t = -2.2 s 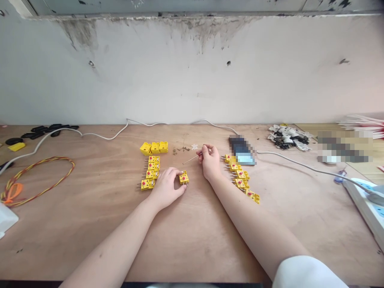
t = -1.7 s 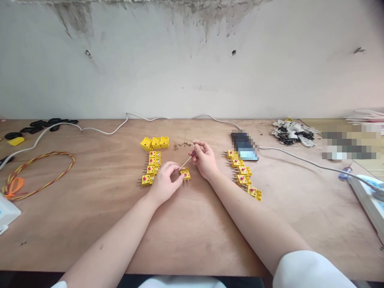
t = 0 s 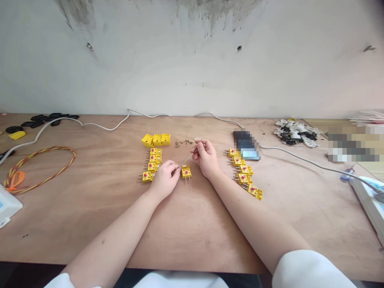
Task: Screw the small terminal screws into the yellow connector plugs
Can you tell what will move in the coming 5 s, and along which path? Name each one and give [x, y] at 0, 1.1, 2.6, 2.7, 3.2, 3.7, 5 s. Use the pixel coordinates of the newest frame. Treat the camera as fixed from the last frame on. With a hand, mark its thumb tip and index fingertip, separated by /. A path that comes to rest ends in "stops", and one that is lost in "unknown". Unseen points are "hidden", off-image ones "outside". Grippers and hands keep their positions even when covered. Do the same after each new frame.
left hand: [180, 169]/[182, 173] [179, 168]/[181, 172] [187, 171]/[183, 157] [189, 174]/[185, 158] [188, 174]/[188, 165] stops
right hand: [200, 142]/[197, 143] [198, 143]/[197, 144] [193, 152]/[204, 136] [195, 152]/[204, 136] [193, 153]/[201, 137] [188, 156]/[194, 139] [194, 150]/[196, 143]

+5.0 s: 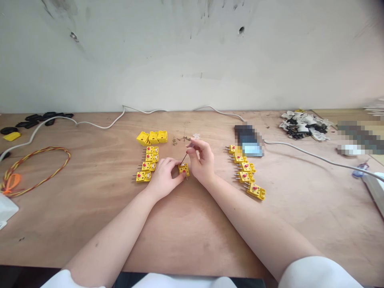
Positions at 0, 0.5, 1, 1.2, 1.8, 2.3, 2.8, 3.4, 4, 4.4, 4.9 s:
right hand: [190, 150]/[191, 141] [193, 150]/[191, 142] [190, 151]/[189, 143] [187, 151]/[189, 147] [183, 156]/[185, 150] [180, 159]/[178, 153] [183, 158]/[178, 149] [188, 155]/[182, 143] [186, 155]/[183, 146] [185, 154]/[181, 148] [185, 157]/[181, 150]

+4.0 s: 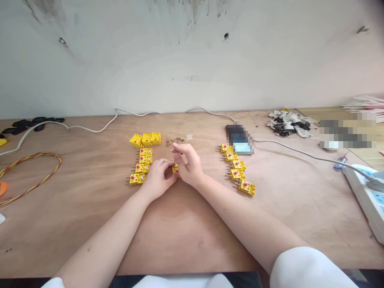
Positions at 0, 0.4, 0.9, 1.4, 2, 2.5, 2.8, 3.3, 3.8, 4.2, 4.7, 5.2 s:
right hand: [177, 156]/[173, 147] [176, 155]/[171, 148] [176, 158]/[171, 151] [171, 158]/[170, 154] [177, 159]/[170, 152] [175, 156]/[173, 151] [176, 153]/[177, 149] [176, 155]/[174, 151] [175, 154]/[174, 147] [173, 153]/[176, 148] [178, 155]/[177, 146] [184, 150]/[184, 143]

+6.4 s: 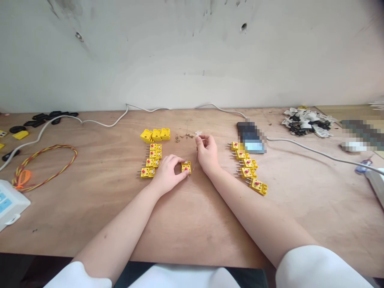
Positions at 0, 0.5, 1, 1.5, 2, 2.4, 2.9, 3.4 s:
small screwdriver with purple handle: [197, 154] [196, 167] [196, 167] [197, 172] [196, 166] [195, 167] [197, 170] hidden
yellow connector plug: [186, 167] [182, 169] [184, 167] [185, 169] [185, 167] [177, 157] [170, 146] [168, 146]
yellow connector plug: [238, 146] [238, 146] [238, 146] [238, 146] [238, 146] [238, 146] [238, 146] [230, 143]
left hand: [188, 171]/[187, 164] [184, 171]/[187, 165] [189, 176]/[189, 168] [185, 174]/[189, 168] [184, 173]/[189, 166] [173, 165]/[180, 159] [170, 154]/[173, 147] [171, 154]/[173, 146]
right hand: [198, 137]/[199, 138] [187, 146]/[188, 148] [187, 147]/[188, 148] [188, 148]/[188, 150] [189, 145]/[187, 147] [186, 145]/[185, 147] [184, 148]/[184, 149] [212, 142]/[211, 143]

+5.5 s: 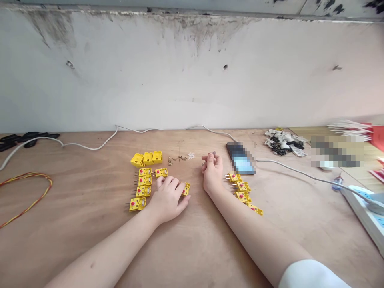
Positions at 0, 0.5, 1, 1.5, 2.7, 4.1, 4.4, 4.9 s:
small screwdriver with purple handle: hidden [201, 157] [199, 156] [200, 156] [190, 172] [196, 167] [196, 166] [194, 171]
yellow connector plug: [186, 189] [187, 191] [187, 190] [187, 191] [188, 199] stops
left hand: [188, 196]/[186, 190] [188, 194]/[186, 190] [188, 193]/[188, 185] [188, 193]/[187, 187] [180, 186]/[181, 187] [183, 192]/[183, 196] [184, 192]/[183, 196] [186, 197]/[187, 188]

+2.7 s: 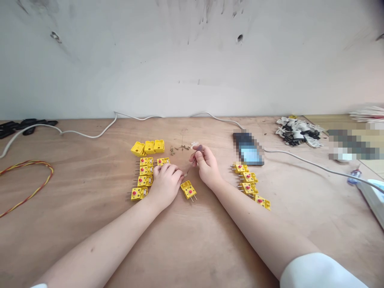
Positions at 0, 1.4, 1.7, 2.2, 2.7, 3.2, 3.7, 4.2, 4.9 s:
small screwdriver with purple handle: [193, 162] [200, 157] [200, 156] [198, 161] [195, 172] stops
left hand: [182, 176]/[183, 177] [186, 183]/[185, 187] [186, 182]/[185, 187] [188, 188]/[189, 179] [193, 192]/[191, 179] [192, 191]/[189, 182] [193, 191]/[190, 182] [192, 191]/[189, 183] [191, 191]/[190, 179]
right hand: [198, 152]/[193, 149] [205, 146]/[201, 147] [203, 146]/[200, 147] [203, 150]/[198, 149] [197, 171]/[193, 165] [193, 174]/[189, 167] [192, 174]/[189, 167] [190, 176]/[186, 169] [192, 173]/[190, 168]

